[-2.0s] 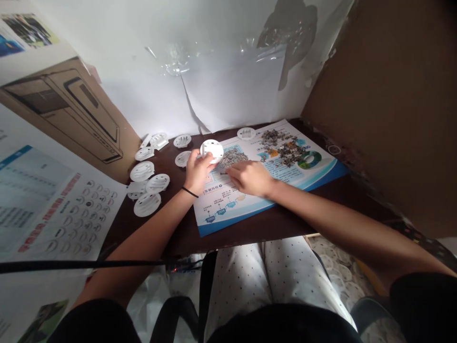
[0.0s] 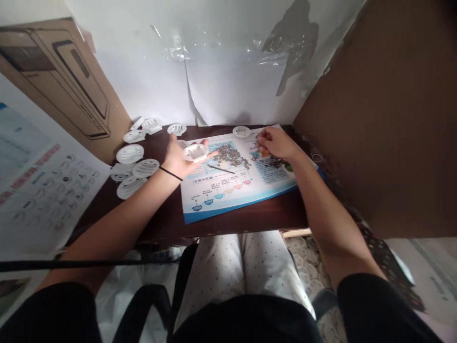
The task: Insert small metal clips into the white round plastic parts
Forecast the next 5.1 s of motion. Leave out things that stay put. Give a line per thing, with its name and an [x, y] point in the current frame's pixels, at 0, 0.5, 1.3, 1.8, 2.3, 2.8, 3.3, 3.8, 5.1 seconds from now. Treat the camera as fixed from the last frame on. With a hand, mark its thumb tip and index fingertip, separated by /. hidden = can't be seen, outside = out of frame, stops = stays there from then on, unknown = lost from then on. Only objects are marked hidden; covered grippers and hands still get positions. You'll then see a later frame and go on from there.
white round plastic part: [195, 152] [205, 141] [211, 161] [214, 162] [217, 164] [218, 164] [220, 164] [217, 163] [216, 162]
small metal clip: [258, 138] [235, 151] [228, 153] [225, 152] [226, 154] [224, 156] [223, 157] hidden hidden
left hand: [179, 134]/[194, 137] [194, 124]/[203, 136] [208, 144]/[218, 150] [207, 148]/[221, 151] [210, 148]/[228, 153] [210, 148]/[228, 151] [208, 147]/[228, 152] [204, 147]/[224, 152] [202, 147]/[220, 151]
right hand: [259, 141]/[261, 142] [232, 150]/[234, 147] [228, 151]/[228, 148] [227, 154]/[223, 154] [228, 154]/[226, 156] [226, 157]/[224, 161] [226, 158]/[222, 161] [226, 161]/[217, 161] [224, 166]/[211, 158]

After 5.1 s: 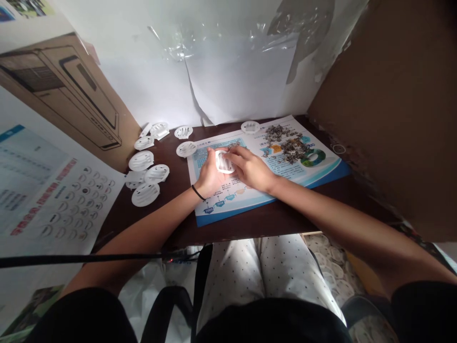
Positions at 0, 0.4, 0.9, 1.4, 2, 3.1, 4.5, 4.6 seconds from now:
white round plastic part: [224, 162] [222, 159] [223, 161] [212, 155] [210, 148] [219, 157] stops
thin metal hand tool: [236, 172] [236, 172] [236, 172] [236, 172] [245, 150] [242, 154] [237, 165] [238, 165]
left hand: [209, 147]/[228, 150] [205, 145]/[226, 148] [205, 148]/[223, 149] [191, 135]/[221, 143] [199, 129]/[217, 134] [216, 140]/[230, 143] [214, 139]/[233, 145] [215, 139]/[233, 145]
right hand: [233, 165]/[219, 158] [234, 159]/[223, 156] [234, 161]/[220, 156] [234, 160]/[237, 164] [240, 154]/[230, 148] [239, 151]/[242, 157] [232, 164]/[236, 169] [233, 164]/[236, 168]

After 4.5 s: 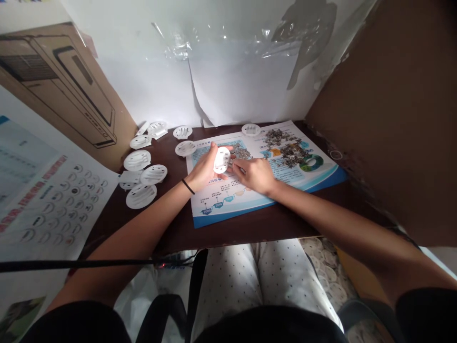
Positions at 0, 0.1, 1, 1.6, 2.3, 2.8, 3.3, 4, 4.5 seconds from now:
left hand: [216, 139]/[234, 147] [217, 140]/[234, 147] [219, 149]/[231, 151] [213, 139]/[228, 151] [219, 148]/[228, 154] stops

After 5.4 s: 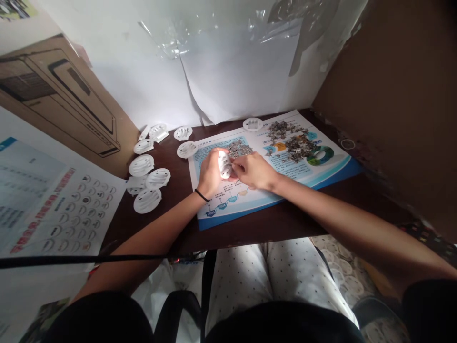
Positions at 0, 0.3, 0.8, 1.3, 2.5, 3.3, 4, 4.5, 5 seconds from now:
white round plastic part: [225, 165] [224, 163] [226, 164] [226, 166] [222, 158] [225, 158] [224, 151] [222, 155] [222, 156]
thin metal hand tool: [239, 166] [241, 162] [240, 163] [238, 164] [241, 158] [244, 154] [244, 156] [247, 157] [241, 162]
left hand: [216, 146]/[228, 153] [213, 142]/[229, 152] [220, 142]/[234, 154] [223, 152]/[234, 158] [213, 139]/[228, 141] [216, 147]/[224, 148] [217, 144]/[220, 133] [218, 146]/[225, 136] [219, 149]/[229, 141]
right hand: [236, 166]/[236, 176] [238, 161]/[238, 169] [236, 163]/[235, 173] [236, 164]/[234, 174] [239, 161]/[235, 164] [233, 156]/[242, 163] [233, 157]/[236, 165] [241, 156]/[238, 162] [235, 162]/[235, 170]

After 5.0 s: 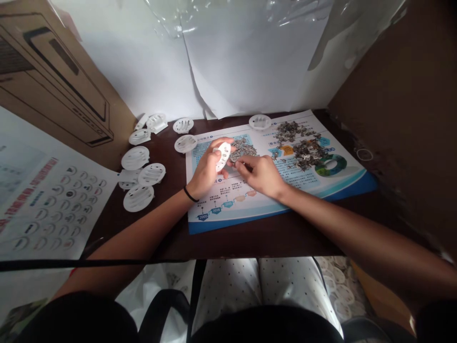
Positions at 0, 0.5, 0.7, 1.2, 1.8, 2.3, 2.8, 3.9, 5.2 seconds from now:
thin metal hand tool: [243, 164] [241, 167] [239, 171] [237, 158] [238, 154] [246, 158] [246, 159] [242, 167] [239, 167]
left hand: [220, 149]/[232, 141] [218, 144]/[228, 150] [216, 150]/[230, 147] [209, 140]/[222, 142] [203, 134]/[230, 137] [219, 137]/[239, 149] [207, 130]/[228, 144] [217, 135]/[234, 151] [220, 145]/[231, 152]
right hand: [237, 164]/[236, 172] [234, 167]/[238, 177] [233, 170]/[237, 179] [226, 158]/[233, 167] [225, 153]/[239, 163] [230, 163]/[244, 169] [240, 159]/[240, 166] [235, 166]/[239, 175] [235, 167]/[236, 177]

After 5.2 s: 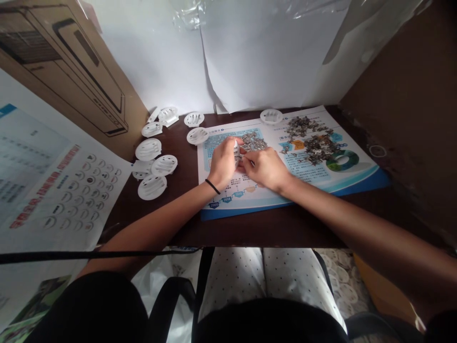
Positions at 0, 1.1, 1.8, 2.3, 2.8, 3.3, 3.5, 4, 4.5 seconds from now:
white round plastic part: [236, 154] [234, 154] [235, 156] [239, 161] [238, 164] [237, 161] [237, 161] [233, 148] [242, 142]
thin metal hand tool: [248, 160] [246, 159] [253, 158] [255, 160] [253, 160] [250, 161] [249, 161] [267, 147] [261, 140]
left hand: [231, 138]/[241, 145] [229, 131]/[241, 142] [231, 128]/[250, 145] [236, 130]/[253, 148] [240, 133]/[252, 146] [235, 132]/[245, 148] [237, 134]/[244, 147] [224, 128]/[241, 134] unknown
right hand: [244, 161]/[245, 170] [242, 158]/[241, 165] [249, 158]/[252, 169] [249, 160]/[257, 171] [251, 160]/[257, 170] [248, 163]/[249, 173] [248, 163]/[246, 172] [255, 146]/[257, 158] [255, 144]/[257, 149]

